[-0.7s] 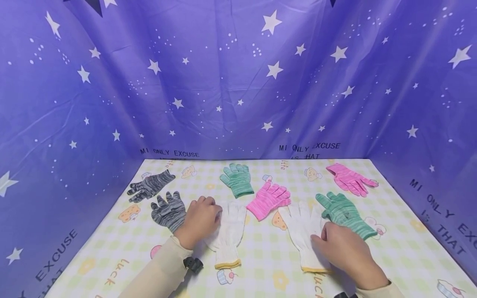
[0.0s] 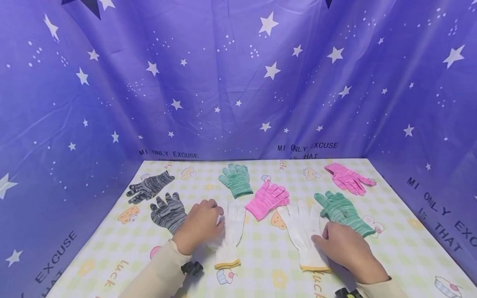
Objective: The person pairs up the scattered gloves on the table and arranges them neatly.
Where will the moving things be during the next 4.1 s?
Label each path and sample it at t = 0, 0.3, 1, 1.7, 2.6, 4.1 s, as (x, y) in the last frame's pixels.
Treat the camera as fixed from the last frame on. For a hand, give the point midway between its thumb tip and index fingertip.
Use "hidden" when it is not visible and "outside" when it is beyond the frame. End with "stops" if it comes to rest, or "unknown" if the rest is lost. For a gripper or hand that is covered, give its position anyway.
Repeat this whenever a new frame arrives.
white glove with yellow cuff: (306, 232) (306, 232) (305, 231) (305, 232) (304, 229) (299, 220)
left hand: (228, 220) (243, 245) (240, 250) (214, 245) (207, 244) (205, 244)
right hand: (327, 242) (334, 245) (330, 232) (327, 233) (326, 223) (320, 208)

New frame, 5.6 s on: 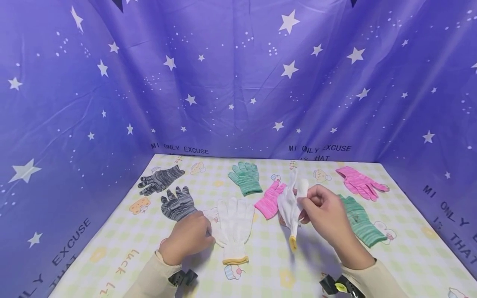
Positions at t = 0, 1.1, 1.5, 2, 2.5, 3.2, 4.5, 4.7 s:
white glove with yellow cuff: (290, 208) (281, 209) (277, 209) (271, 211) (268, 214) (261, 218) (243, 223) (238, 223)
left hand: (215, 240) (216, 240) (216, 240) (216, 240) (215, 239) (216, 239) (202, 217) (199, 212)
right hand: (308, 201) (300, 201) (295, 202) (289, 203) (282, 205) (274, 210) (253, 216) (248, 217)

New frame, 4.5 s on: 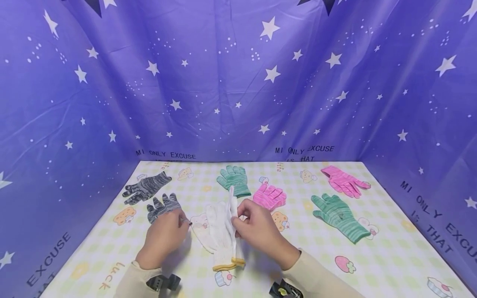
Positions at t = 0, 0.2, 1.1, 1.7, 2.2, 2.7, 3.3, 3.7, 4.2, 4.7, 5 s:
white glove with yellow cuff: (232, 227) (227, 228) (215, 235) (212, 246) (219, 238) (219, 238) (218, 238) (217, 235) stops
left hand: (191, 223) (187, 218) (186, 218) (188, 224) (192, 228) (196, 225) (195, 223) (195, 217) (198, 207) (196, 226) (195, 235)
right hand: (241, 219) (237, 221) (222, 230) (212, 241) (240, 222) (244, 220) (237, 216) (239, 210) (245, 205) (246, 210) (232, 207)

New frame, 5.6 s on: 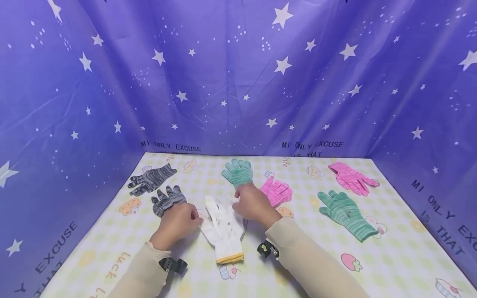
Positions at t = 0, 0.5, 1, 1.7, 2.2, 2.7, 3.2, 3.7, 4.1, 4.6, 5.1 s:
white glove with yellow cuff: (225, 228) (225, 229) (226, 229) (231, 229) (234, 230) (234, 230) (229, 231) (221, 230) (216, 233) (232, 217) (232, 217)
left hand: (204, 222) (211, 219) (216, 219) (228, 223) (237, 227) (236, 226) (220, 218) (211, 215) (204, 209) (200, 206) (190, 199)
right hand: (241, 201) (228, 210) (235, 205) (257, 217) (264, 227) (263, 230) (249, 224) (235, 224) (225, 224) (214, 224) (209, 226)

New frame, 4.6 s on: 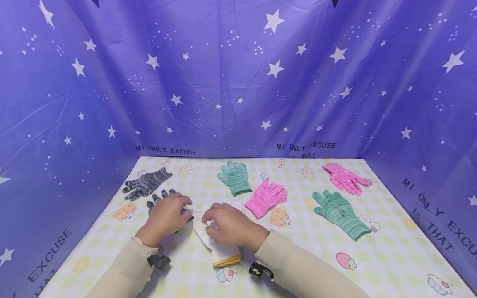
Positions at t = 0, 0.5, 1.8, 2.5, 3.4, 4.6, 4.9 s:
gray and black striped glove: (160, 202) (160, 202) (160, 202) (160, 202) (175, 213) stops
left hand: (196, 208) (186, 202) (171, 193) (169, 191) (167, 190) (165, 192) (163, 194)
right hand: (210, 226) (205, 228) (194, 233) (192, 235) (185, 242) (184, 248) (183, 248)

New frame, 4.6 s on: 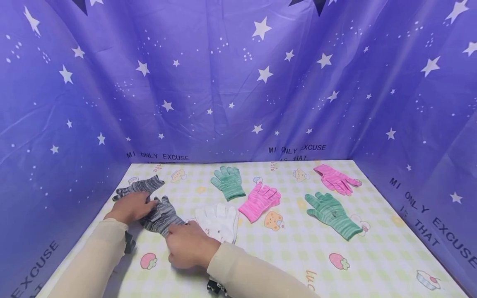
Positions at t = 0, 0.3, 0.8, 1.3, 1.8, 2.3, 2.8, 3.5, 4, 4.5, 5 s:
gray and black striped glove: (163, 218) (162, 218) (163, 219) (163, 223) (164, 228) (164, 232) (163, 234) (167, 240) (166, 246) (167, 251) (167, 261)
gray and black striped glove: (139, 189) (138, 190) (137, 192) (136, 194) (138, 197) (140, 201) (140, 203) (141, 207) (139, 213) (138, 219) (136, 227)
left hand: (157, 198) (155, 200) (153, 202) (147, 202) (148, 207) (146, 214) (140, 217) (136, 221) (131, 225) (127, 233) (126, 242)
right hand: (177, 254) (176, 255) (177, 259) (178, 264) (180, 271) (180, 271) (181, 263) (178, 268) (179, 277) (180, 286) outside

